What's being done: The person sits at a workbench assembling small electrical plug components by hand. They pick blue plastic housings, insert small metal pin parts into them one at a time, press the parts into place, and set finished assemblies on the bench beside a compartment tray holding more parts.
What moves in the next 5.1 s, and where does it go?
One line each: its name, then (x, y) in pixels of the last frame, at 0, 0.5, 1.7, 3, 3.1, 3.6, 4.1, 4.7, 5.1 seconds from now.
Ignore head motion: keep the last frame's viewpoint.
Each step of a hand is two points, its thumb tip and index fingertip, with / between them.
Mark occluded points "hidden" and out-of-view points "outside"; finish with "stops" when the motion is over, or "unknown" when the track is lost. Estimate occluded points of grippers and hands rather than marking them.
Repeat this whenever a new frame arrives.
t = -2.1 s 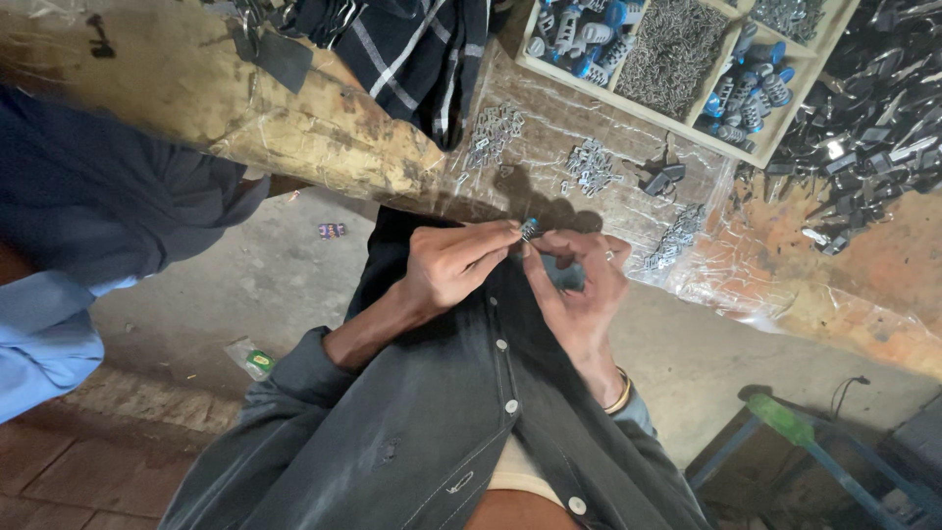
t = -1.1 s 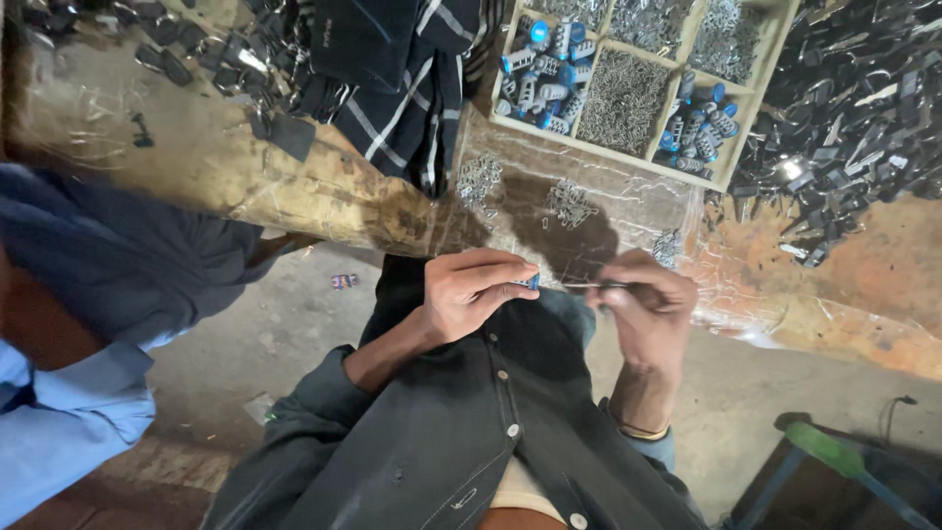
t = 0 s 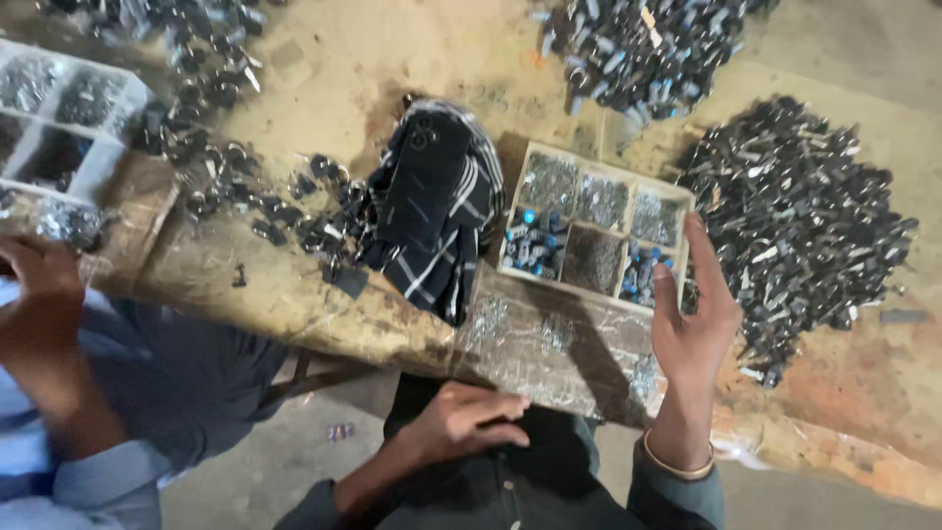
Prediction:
blue-capped slotted metal cylinder: hidden hidden hidden (596, 273) (595, 272) (590, 258) (587, 249) (587, 256) (584, 260)
black-headed keys on a ring: hidden hidden (712, 326) (648, 337) (630, 334) hidden hidden hidden hidden
left hand: (523, 443)/(518, 410) (523, 418)/(522, 390) (652, 267)/(664, 261) (585, 281)/(594, 263) (582, 280)/(592, 262) (577, 269)/(583, 250) (576, 262)/(581, 241) (576, 265)/(580, 249) (576, 270)/(580, 252)
right hand: (655, 272)/(671, 241) (708, 359)/(725, 343) (696, 330)/(718, 308) (646, 348)/(661, 336) (624, 342)/(637, 327) (602, 276)/(610, 262) (604, 269)/(608, 253) (606, 263)/(607, 252) (600, 263)/(600, 250)

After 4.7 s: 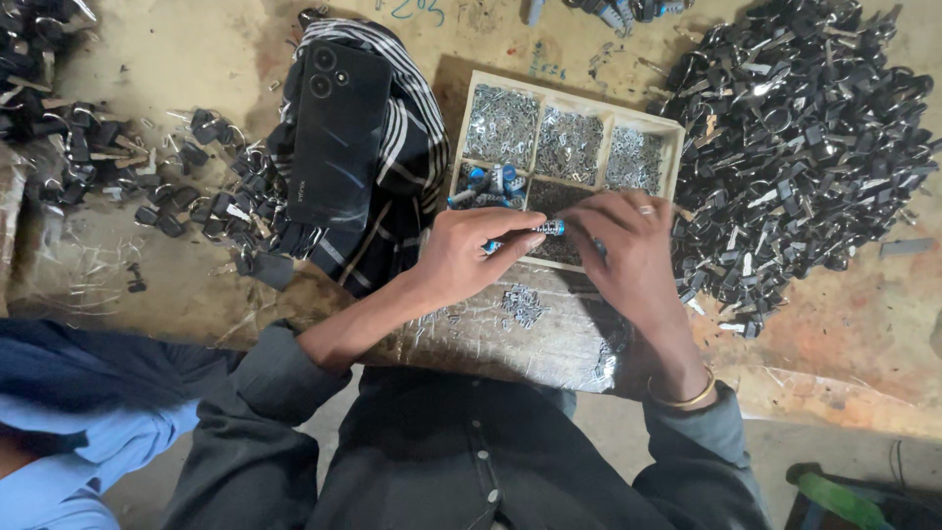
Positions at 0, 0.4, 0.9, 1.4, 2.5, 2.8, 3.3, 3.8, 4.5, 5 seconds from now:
right hand: (573, 229)/(574, 217) (565, 234)/(564, 219) (557, 236)/(555, 222) (561, 238)/(559, 225) (565, 232)/(556, 221) (563, 236)/(568, 228) (556, 236)/(553, 223) (555, 229)/(552, 219) (573, 229)/(571, 216) (562, 228)/(562, 218)

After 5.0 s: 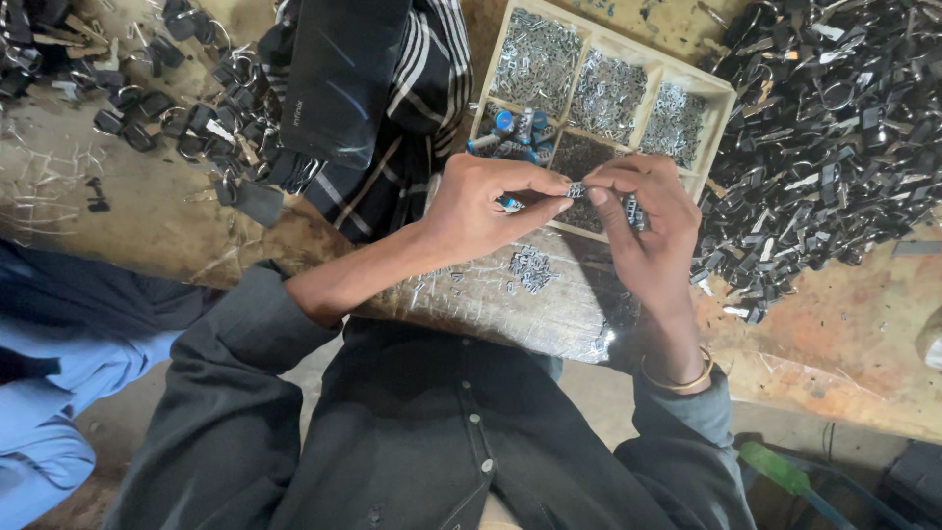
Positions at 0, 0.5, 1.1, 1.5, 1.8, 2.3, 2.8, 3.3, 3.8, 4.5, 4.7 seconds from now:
blue-capped slotted metal cylinder: (578, 190) (575, 188) (578, 187) (584, 190) (552, 245) (460, 320) (470, 324) (470, 322) (472, 324) (443, 312) (468, 321)
left hand: (563, 203)/(562, 187) (561, 202)/(560, 185) (560, 201)/(559, 184) (563, 199)/(564, 183) (530, 258)/(531, 239) (444, 334)/(441, 315) (459, 335)/(456, 316) (460, 339)/(457, 320) (462, 343)/(459, 324) (432, 329)/(430, 312) (455, 338)/(454, 319)
right hand: (591, 191)/(593, 179) (586, 190)/(587, 179) (629, 187)/(612, 147) (624, 279)/(631, 262) (602, 301)/(610, 270) (485, 344)/(508, 302) (509, 352)/(510, 342) (524, 332)/(531, 314) (491, 333)/(508, 316) (468, 348)/(469, 338) (484, 338)/(490, 328)

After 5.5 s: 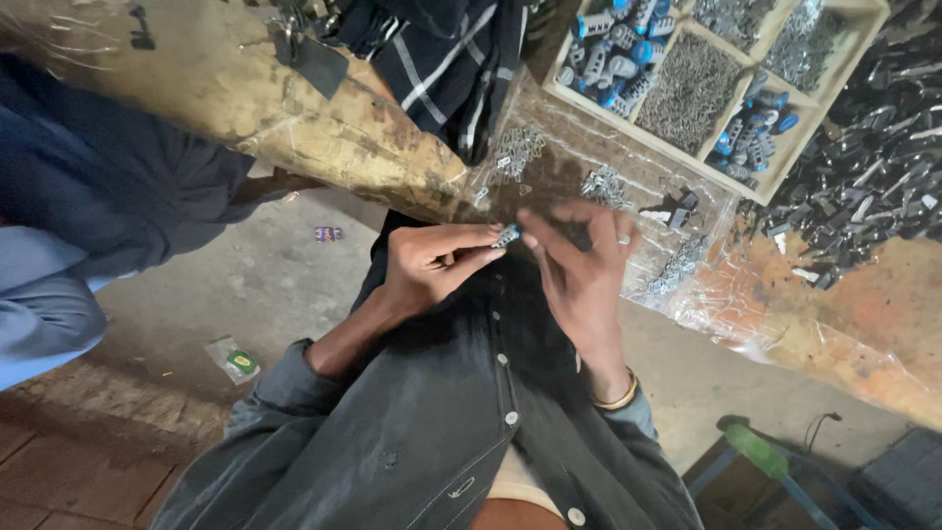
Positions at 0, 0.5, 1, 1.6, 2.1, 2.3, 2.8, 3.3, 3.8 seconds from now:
blue-capped slotted metal cylinder: (506, 236) (524, 245) (542, 250) (549, 257) (549, 262) (539, 254) (537, 251) (542, 254) (529, 249)
left hand: (494, 252)/(494, 231) (509, 262)/(509, 243) (526, 267)/(529, 245) (524, 270)/(532, 258) (533, 274)/(535, 255) (525, 269)/(524, 249) (522, 267)/(521, 250) (525, 271)/(529, 254) (514, 266)/(515, 245)
right hand: (526, 240)/(524, 214) (552, 289)/(546, 272) (552, 269)/(572, 247) (546, 278)/(574, 255) (631, 287)/(658, 272) (606, 298)/(659, 271) (603, 285)/(611, 283) (547, 274)/(564, 265) (561, 275)/(600, 241)

